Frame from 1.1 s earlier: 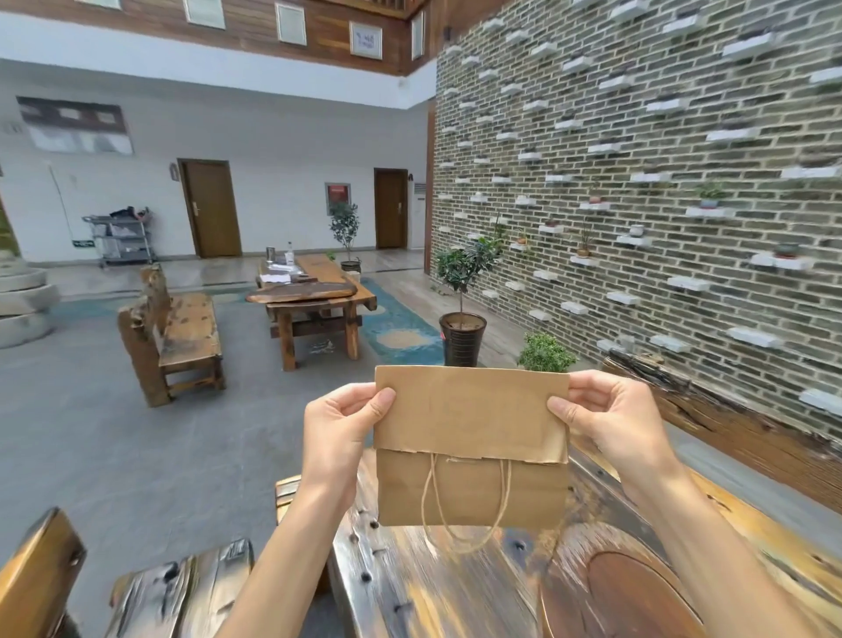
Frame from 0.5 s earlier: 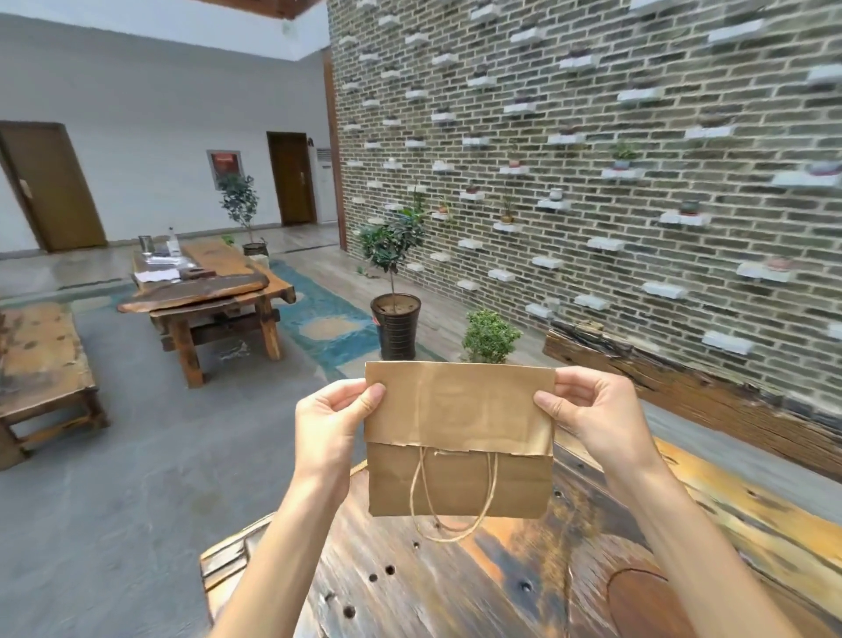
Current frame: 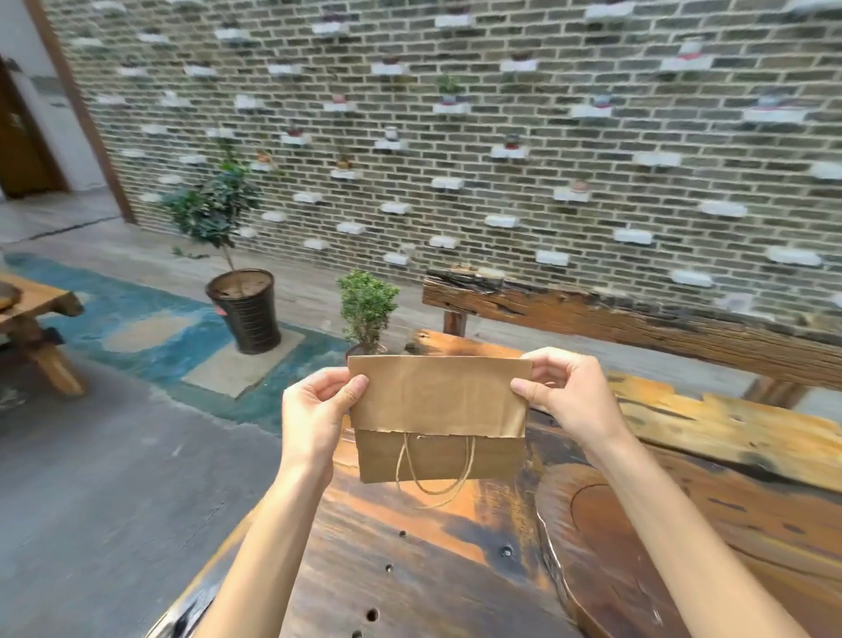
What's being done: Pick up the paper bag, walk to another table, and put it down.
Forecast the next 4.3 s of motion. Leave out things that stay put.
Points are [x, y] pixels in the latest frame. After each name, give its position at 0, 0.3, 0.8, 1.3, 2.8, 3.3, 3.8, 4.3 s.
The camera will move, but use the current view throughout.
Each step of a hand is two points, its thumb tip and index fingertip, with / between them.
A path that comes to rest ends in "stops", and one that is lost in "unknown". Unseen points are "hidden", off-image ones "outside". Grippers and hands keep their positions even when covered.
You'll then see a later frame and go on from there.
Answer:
brown paper bag: [439, 418] [433, 423] [435, 459] [431, 495] [426, 503] [428, 502] [431, 508] [430, 511]
left hand: [364, 379]/[368, 374] [380, 389]/[383, 383] [398, 436]/[395, 437] [395, 475]/[392, 473] [419, 496]/[421, 491] [408, 491]/[407, 485] [400, 494]/[403, 491] [398, 489]/[403, 487]
right hand: [511, 389]/[514, 373] [496, 412]/[499, 397] [483, 461]/[484, 452] [473, 506]/[475, 493] [438, 492]/[448, 498] [452, 500]/[467, 510] [469, 503]/[476, 509] [478, 505]/[476, 506]

